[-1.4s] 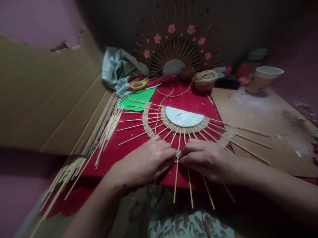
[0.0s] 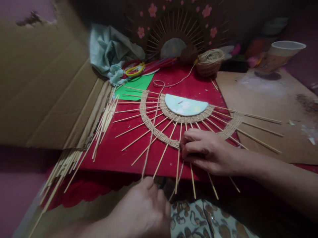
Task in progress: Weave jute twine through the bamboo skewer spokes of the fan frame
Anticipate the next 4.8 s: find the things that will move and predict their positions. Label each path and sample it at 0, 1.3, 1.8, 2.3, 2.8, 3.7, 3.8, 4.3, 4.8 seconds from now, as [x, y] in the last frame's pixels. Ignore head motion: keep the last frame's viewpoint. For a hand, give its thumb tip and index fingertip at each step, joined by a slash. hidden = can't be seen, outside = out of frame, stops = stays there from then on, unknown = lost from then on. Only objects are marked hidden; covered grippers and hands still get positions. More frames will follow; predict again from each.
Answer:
jute twine strand: [152, 136] [158, 92] [155, 91] [143, 114] [143, 115] [142, 115] [142, 116] [139, 119] [133, 122]
left hand: [164, 204]/[160, 212] [161, 114]/[163, 115] [161, 117]/[165, 116] [156, 150]/[160, 149] [153, 144]/[161, 141] [136, 144]/[135, 149] [137, 141]/[136, 147] [133, 160]/[133, 166] [123, 168]/[120, 181]
right hand: [188, 157]/[187, 164] [185, 155]/[171, 150] [177, 152]/[171, 153] [170, 145]/[165, 148] [171, 138]/[165, 142] [168, 149]/[157, 148] [168, 150]/[157, 149] [167, 150]/[160, 153] [167, 151]/[161, 155]

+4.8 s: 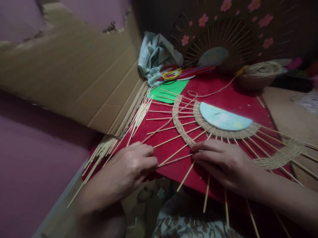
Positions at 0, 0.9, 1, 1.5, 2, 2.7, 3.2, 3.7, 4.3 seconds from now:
bamboo skewer fan frame with pale blue hub: [223, 134] [223, 134] [223, 134] [224, 134] [224, 132] [222, 132] [220, 132] [218, 132] [216, 130]
jute twine strand: [169, 122] [168, 122] [168, 121] [185, 108] [186, 106] [169, 91] [175, 90] [181, 94] [182, 85]
left hand: [154, 164]/[149, 176] [155, 155]/[153, 162] [157, 145]/[154, 151] [173, 121]/[173, 121] [174, 120]/[174, 120] [176, 64]/[179, 66] [187, 62]/[185, 71] [176, 69]/[179, 70] [199, 110]/[201, 112]
right hand: [201, 160]/[192, 163] [183, 146]/[182, 152] [185, 147]/[182, 152] [190, 148]/[179, 148] [185, 140]/[177, 140] [183, 141]/[176, 142] [183, 142]/[176, 142] [181, 143]/[179, 144] [212, 110]/[207, 112]

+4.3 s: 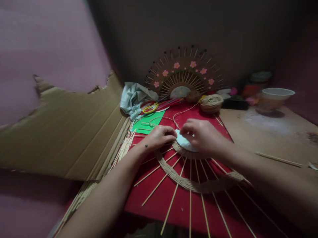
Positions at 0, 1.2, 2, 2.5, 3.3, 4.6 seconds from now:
jute twine strand: [159, 119] [159, 119] [159, 119] [159, 119] [161, 129] [153, 122]
left hand: [175, 139]/[177, 140] [184, 144]/[185, 136] [198, 185]/[197, 153] [210, 201]/[211, 163] [164, 139]/[163, 143] [153, 142]/[156, 141]
right hand: [183, 138]/[179, 140] [195, 157]/[193, 136] [206, 168]/[200, 141] unknown

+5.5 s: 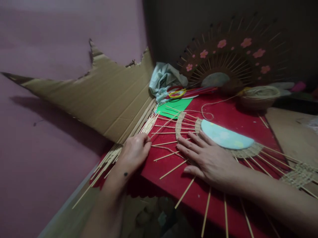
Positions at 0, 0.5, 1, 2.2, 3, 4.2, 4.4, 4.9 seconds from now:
bamboo skewer fan frame with pale blue hub: [224, 152] [223, 152] [223, 154] [224, 157] stops
jute twine strand: [163, 126] [162, 127] [161, 124] [164, 127] [164, 128] [163, 133] stops
left hand: [149, 141]/[148, 144] [147, 143]/[149, 145] [149, 142]/[150, 144] [163, 124]/[161, 126] [162, 124]/[161, 126] [156, 127]/[157, 128] stops
right hand: [182, 171]/[176, 145] [178, 147]/[173, 144] [173, 137]/[172, 143] [176, 148]/[172, 151] [173, 141]/[169, 139] [173, 131]/[169, 132] stops

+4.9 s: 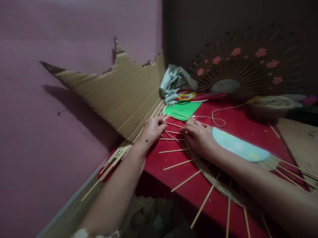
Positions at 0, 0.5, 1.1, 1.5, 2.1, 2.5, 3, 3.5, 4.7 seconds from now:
bamboo skewer fan frame with pale blue hub: [236, 163] [235, 164] [236, 164] [236, 163] [235, 163] [233, 161] [236, 161] [233, 161] [227, 161]
jute twine strand: [170, 135] [169, 135] [167, 134] [167, 134] [171, 118] [183, 121] [184, 112] [186, 108] [188, 109]
left hand: [166, 125]/[165, 128] [166, 126]/[164, 130] [159, 128]/[161, 129] [161, 126]/[161, 129] [168, 125]/[170, 127] [185, 116]/[185, 117] [187, 114]/[186, 113] [173, 113]/[175, 112] [183, 128]/[180, 129]
right hand: [185, 132]/[179, 134] [177, 139]/[176, 141] [178, 138]/[178, 141] [177, 137]/[178, 140] [183, 131]/[178, 133] [193, 125]/[186, 121] [196, 125]/[187, 121] [196, 125]/[188, 122] [213, 153]/[210, 127]

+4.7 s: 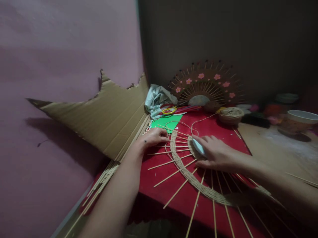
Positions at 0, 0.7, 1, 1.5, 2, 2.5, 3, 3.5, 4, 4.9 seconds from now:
bamboo skewer fan frame with pale blue hub: [209, 165] [210, 152] [209, 154] [209, 152] [211, 152] stops
jute twine strand: [172, 123] [174, 122] [176, 123] [180, 123] [182, 123] [182, 124] [182, 125] [182, 128] [181, 128] [177, 126]
left hand: [169, 141]/[167, 142] [171, 143]/[167, 145] [175, 145]/[168, 148] [177, 148]/[175, 150] [173, 142]/[176, 141] [170, 140]/[172, 140] [169, 139]/[170, 141] [166, 141]/[166, 143] [166, 141]/[166, 143] [152, 152]/[151, 155]
right hand: [197, 160]/[192, 137] [203, 150]/[191, 132] [203, 150]/[192, 137] [185, 148]/[180, 151] [180, 152]/[176, 155] [181, 153]/[176, 154] [182, 153]/[176, 154] [181, 153]/[177, 156] [178, 154]/[172, 154] [176, 155]/[171, 159]

